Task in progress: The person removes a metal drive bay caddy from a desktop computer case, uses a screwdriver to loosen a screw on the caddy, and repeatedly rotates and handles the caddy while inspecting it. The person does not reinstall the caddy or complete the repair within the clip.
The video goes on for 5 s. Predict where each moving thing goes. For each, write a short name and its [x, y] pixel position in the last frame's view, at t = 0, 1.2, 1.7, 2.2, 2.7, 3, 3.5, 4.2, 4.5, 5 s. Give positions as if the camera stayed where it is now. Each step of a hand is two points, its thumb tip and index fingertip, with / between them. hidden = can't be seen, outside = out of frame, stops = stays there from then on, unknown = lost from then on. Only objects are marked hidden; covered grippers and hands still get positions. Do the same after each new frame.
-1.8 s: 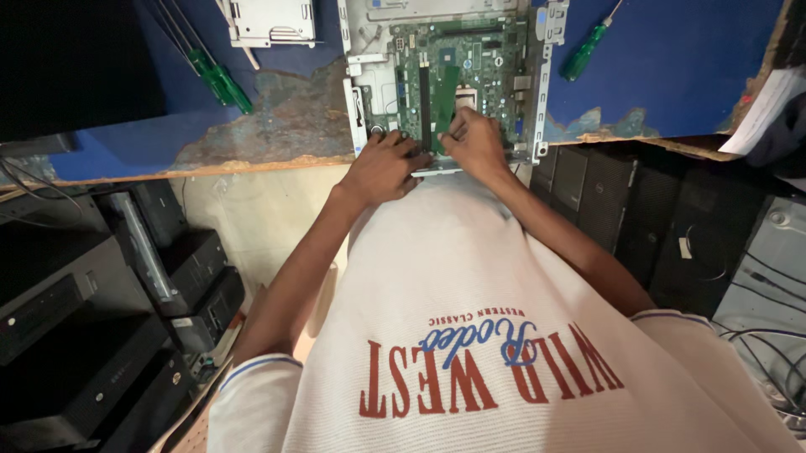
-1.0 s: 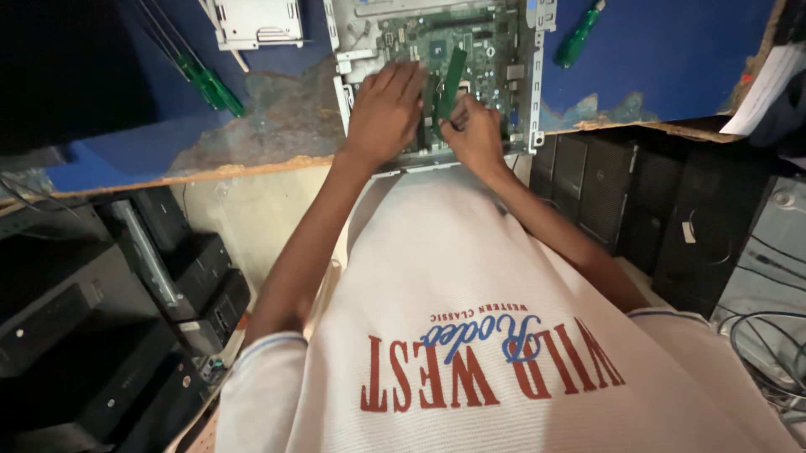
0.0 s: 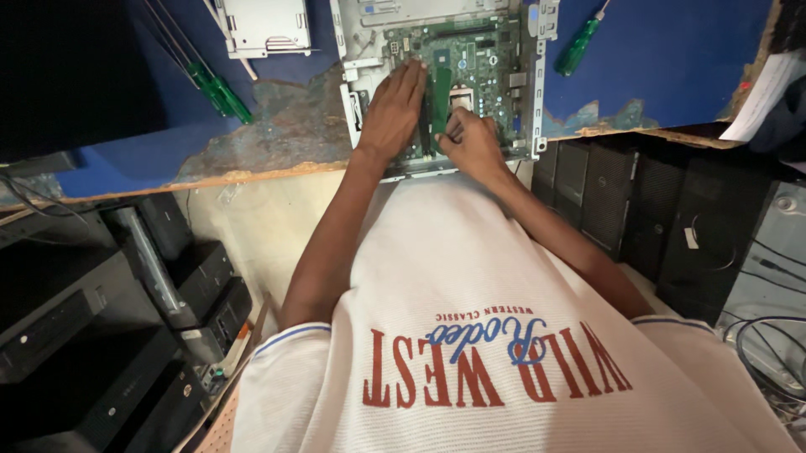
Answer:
left hand: [415, 100]/[425, 57] [395, 119]/[402, 105] stops
right hand: [439, 138]/[450, 133] [439, 140]/[449, 135] [442, 139]/[453, 137] [439, 138]/[452, 135] [436, 134]/[446, 131] [436, 134]/[446, 131] [435, 135]/[445, 133] [432, 135]/[446, 130] [442, 79]/[449, 75] [432, 69]/[432, 61]

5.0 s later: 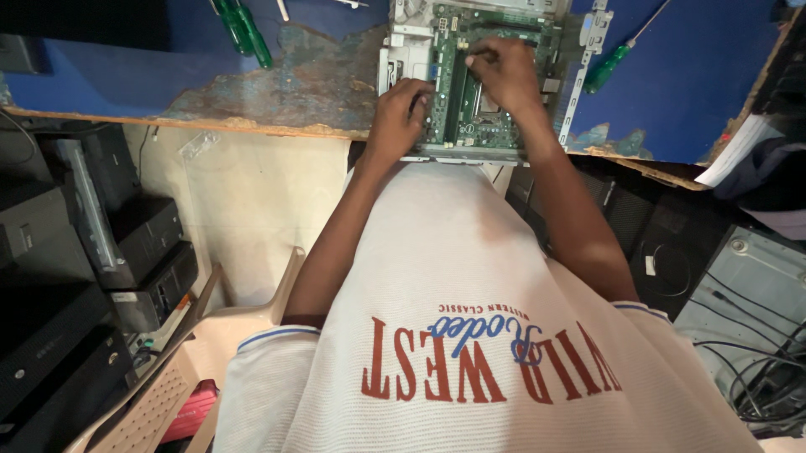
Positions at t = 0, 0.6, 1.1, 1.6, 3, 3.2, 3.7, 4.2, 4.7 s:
left hand: [423, 97]/[431, 87] [459, 132]/[435, 127] [455, 134]/[432, 125] [453, 136]/[435, 125] [456, 142]/[431, 137] [453, 145]/[433, 137] [449, 146]/[433, 139] [435, 152]/[437, 135] [437, 95]/[449, 54]
right hand: [466, 57]/[468, 49] [462, 59]/[470, 47] [451, 61]/[458, 46] [452, 62]/[458, 52] [448, 140]/[458, 135] [445, 141]/[455, 137] [444, 143]/[451, 139] [444, 143]/[453, 138] [449, 143]/[460, 136]

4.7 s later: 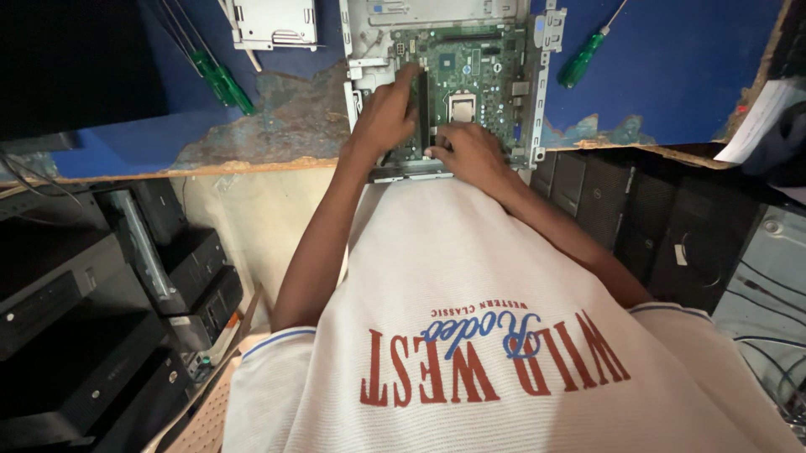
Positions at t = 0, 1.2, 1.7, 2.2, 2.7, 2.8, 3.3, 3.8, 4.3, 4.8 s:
metal drive bay caddy: [273, 18] [273, 18] [273, 18] [273, 18] [273, 18] [273, 18] [273, 18] [273, 18] [273, 18] outside
left hand: [410, 109]/[416, 69] [381, 125]/[382, 104] [379, 122]/[380, 104] [354, 108]/[360, 100] [243, 8]/[232, 2] [266, 22]/[252, 9] [357, 109]/[330, 87] [358, 119]/[342, 102] [261, 55]/[238, 32] outside
right hand: [430, 153]/[440, 144] [480, 106]/[484, 101] [475, 106]/[483, 102] stops

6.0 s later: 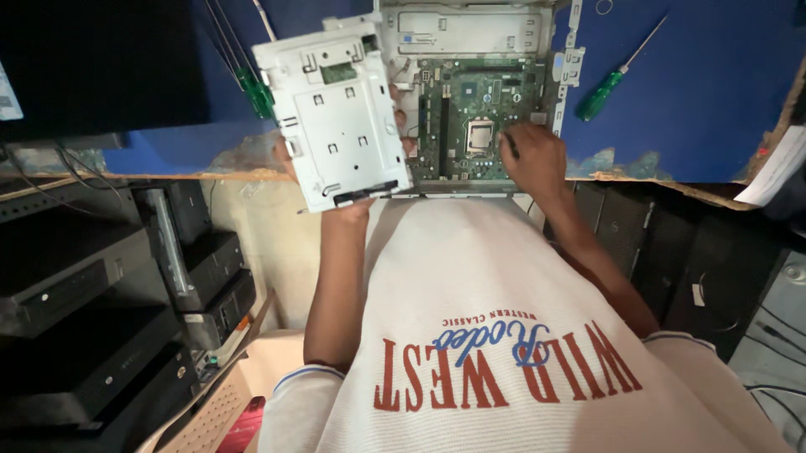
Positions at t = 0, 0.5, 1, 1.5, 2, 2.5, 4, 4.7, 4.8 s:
metal drive bay caddy: [336, 116] [379, 140] [388, 156] [389, 182] [393, 212] [392, 169] [411, 166] [474, 129] [476, 128]
left hand: [272, 138]/[361, 81] [303, 162]/[414, 100] [310, 172]/[427, 115] [314, 187]/[427, 132] [309, 188]/[406, 130] [324, 177]/[415, 126] [333, 190]/[398, 121] [411, 163]/[390, 92] [410, 166]/[390, 93]
right hand: [502, 138]/[509, 136] [502, 134]/[510, 134] [502, 135]/[509, 135] [500, 134]/[505, 132] [500, 136]/[505, 130] [500, 136]/[505, 134] [494, 140]/[496, 133] [522, 177]/[496, 126] [526, 177]/[499, 127]

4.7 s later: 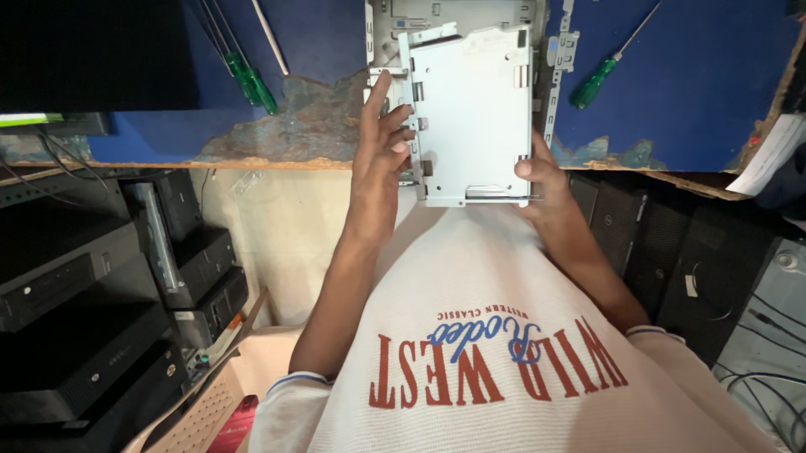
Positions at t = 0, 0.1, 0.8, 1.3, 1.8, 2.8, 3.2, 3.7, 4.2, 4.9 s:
metal drive bay caddy: [471, 117] [473, 116] [437, 124] [428, 115] [429, 115] [457, 271] [462, 278] [482, 286] [480, 137] [485, 167]
left hand: [406, 152]/[385, 77] [406, 154]/[386, 79] [440, 110]/[443, 82] [362, 96]/[425, 68] [359, 97]/[440, 69] [374, 312]/[483, 243] [380, 338]/[492, 259] [419, 358]/[506, 252] [409, 151]/[382, 89] [434, 155]/[428, 118]
right hand: [519, 168]/[493, 116] [522, 168]/[496, 118] [456, 202]/[465, 112] [446, 191]/[466, 136] [460, 211]/[481, 148] [530, 274]/[533, 254] [532, 289]/[542, 256] [545, 267]/[581, 221] [513, 204]/[504, 129] [532, 220]/[514, 143]

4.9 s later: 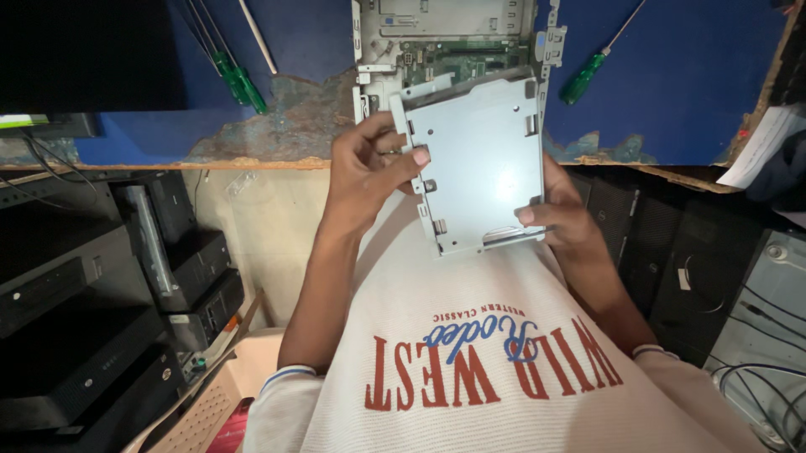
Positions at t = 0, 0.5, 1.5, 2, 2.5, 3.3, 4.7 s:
metal drive bay caddy: [476, 164] [470, 166] [405, 159] [394, 145] [419, 120] [402, 93] [389, 77]
green-handled screwdriver: [598, 58] [598, 58] [598, 58] [599, 52] [645, 104] [562, 130] [507, 157]
left hand: [424, 152]/[417, 116] [426, 165]/[426, 130] [357, 147]/[418, 109] [359, 138]/[382, 122] [403, 131]/[404, 111] [398, 114]/[387, 97] [401, 128]/[378, 100]
right hand: [524, 216]/[505, 139] [489, 182]/[486, 149] [510, 151]/[510, 151] [577, 67]/[611, 56] [677, 118]/[686, 125] [594, 140]/[622, 148] [521, 177]/[506, 159]

